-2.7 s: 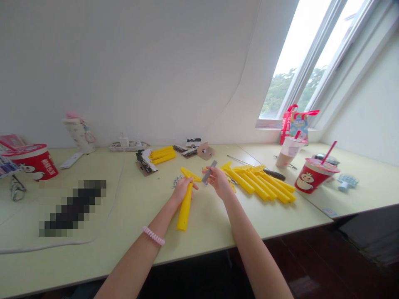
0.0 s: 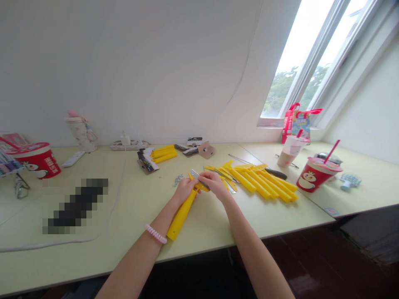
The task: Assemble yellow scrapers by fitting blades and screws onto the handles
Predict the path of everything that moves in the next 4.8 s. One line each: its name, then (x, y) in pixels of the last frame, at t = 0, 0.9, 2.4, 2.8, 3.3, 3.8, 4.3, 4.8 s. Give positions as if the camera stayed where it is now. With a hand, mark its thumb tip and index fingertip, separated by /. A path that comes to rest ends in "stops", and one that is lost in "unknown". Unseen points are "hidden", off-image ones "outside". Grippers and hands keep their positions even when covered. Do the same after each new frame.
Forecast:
yellow scraper handle: (185, 209) (185, 207) (177, 194) (178, 196) (181, 199) (182, 205) stops
metal scraper blade: (195, 174) (190, 173) (170, 166) (175, 167) (182, 170) (193, 175) hidden hidden
yellow clamp plate: hidden hidden (214, 174) (213, 174) (216, 167) (211, 170) (196, 176) (193, 176)
left hand: (198, 180)/(200, 185) (188, 171)/(185, 176) (169, 169)/(174, 170) (174, 168)/(177, 170) (179, 169)/(182, 173) (189, 173)/(190, 178) stops
right hand: (200, 178)/(198, 181) (199, 178)/(199, 181) (221, 179)/(218, 174) (215, 177)/(216, 174) (217, 169)/(219, 165) (210, 171)/(213, 170) (196, 178)/(194, 179) (196, 180)/(194, 183)

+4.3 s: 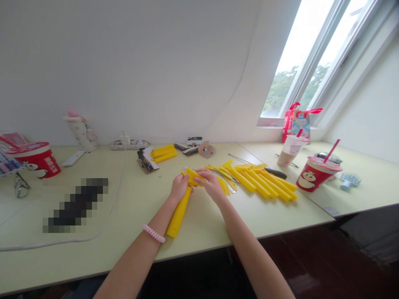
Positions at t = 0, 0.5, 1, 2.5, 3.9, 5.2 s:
yellow scraper handle: (181, 206) (181, 206) (181, 206) (185, 204) (179, 193) (179, 199)
yellow clamp plate: (195, 175) (193, 176) (192, 177) (190, 174) (176, 170) (186, 175)
left hand: (190, 174)/(192, 178) (188, 174)/(190, 179) (185, 172)/(189, 178) (197, 175)/(201, 185) (178, 168)/(178, 173) (188, 173)/(188, 178)
right hand: (195, 178)/(194, 178) (196, 179)/(193, 182) (197, 180)/(197, 187) (197, 178)/(194, 173) (201, 182)/(195, 180) (201, 169)/(200, 169)

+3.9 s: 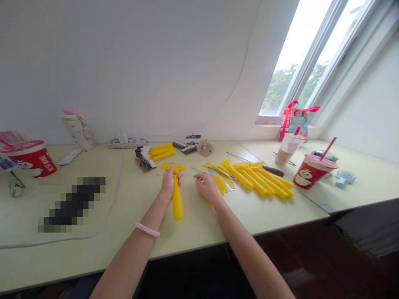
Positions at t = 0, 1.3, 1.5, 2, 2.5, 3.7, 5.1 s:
yellow scraper handle: (176, 191) (177, 197) (177, 202) (178, 202) (174, 192) stops
yellow clamp plate: (173, 168) (184, 173) (190, 177) (190, 178) (173, 167) (179, 169) hidden
left hand: (176, 166)/(175, 171) (186, 171)/(186, 176) (192, 175)/(191, 180) (193, 177)/(194, 183) (177, 168)/(176, 171) (183, 170)/(182, 173) (184, 172)/(179, 162)
right hand: (199, 180)/(193, 178) (199, 167)/(198, 167) (192, 167)/(191, 168) (187, 174)/(187, 172) (194, 171)/(191, 173) (191, 170)/(189, 170) (193, 169)/(194, 172)

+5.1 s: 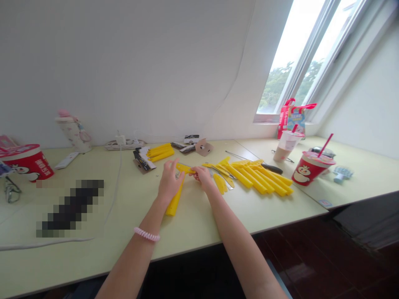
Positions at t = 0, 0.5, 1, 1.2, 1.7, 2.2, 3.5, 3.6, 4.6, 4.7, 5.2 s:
yellow scraper handle: (177, 192) (178, 195) (177, 195) (177, 195) (169, 177) (163, 177) (172, 185) stops
left hand: (183, 172)/(178, 162) (183, 184)/(190, 170) (180, 184)/(190, 168) (180, 183)/(189, 167) (174, 173)/(174, 157) (169, 170)/(162, 156) (180, 178)/(181, 159) (180, 178)/(181, 160) (182, 176)/(182, 160) stops
right hand: (192, 169)/(194, 171) (193, 168)/(193, 171) (194, 167)/(194, 170) (194, 166)/(194, 170) (189, 164)/(183, 166) (182, 177)/(177, 177) (196, 165)/(195, 164) (195, 166)/(194, 166) (195, 168)/(195, 166) (195, 167)/(195, 165) (206, 173)/(203, 173)

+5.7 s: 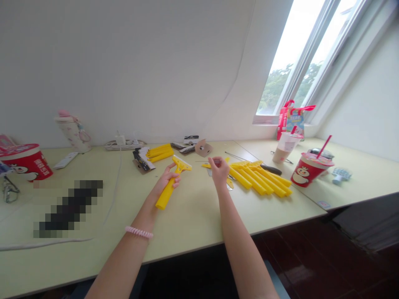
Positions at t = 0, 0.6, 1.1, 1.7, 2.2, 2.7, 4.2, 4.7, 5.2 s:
small screwdriver: (210, 160) (205, 166) (204, 166) stops
right hand: (210, 158)/(212, 161) (211, 158)/(210, 162) (209, 161)/(206, 163) (212, 160)/(206, 163) (211, 160)/(206, 163) (209, 160)/(205, 164) (208, 159)/(207, 165) (206, 160)/(202, 161) (205, 161)/(205, 167)

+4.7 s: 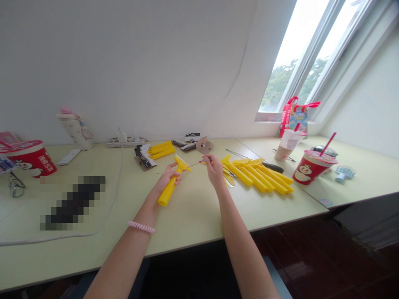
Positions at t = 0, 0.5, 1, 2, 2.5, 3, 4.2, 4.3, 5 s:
yellow scraper handle: (172, 182) (172, 182) (172, 181) (171, 182) (169, 179) (165, 176) (174, 184) (175, 186) (175, 187)
left hand: (180, 174)/(178, 162) (181, 175)/(180, 163) (181, 175)/(179, 162) (180, 175)/(178, 163) (177, 171)/(173, 159) (171, 168)/(165, 157) (182, 176)/(182, 164) (185, 178)/(186, 166) (186, 180)/(188, 167)
right hand: (207, 157)/(203, 158) (206, 159)/(206, 164) (204, 159)/(204, 163) (203, 163)/(203, 166) (208, 159)/(206, 160) (198, 166)/(198, 164) (192, 163)/(192, 165) stops

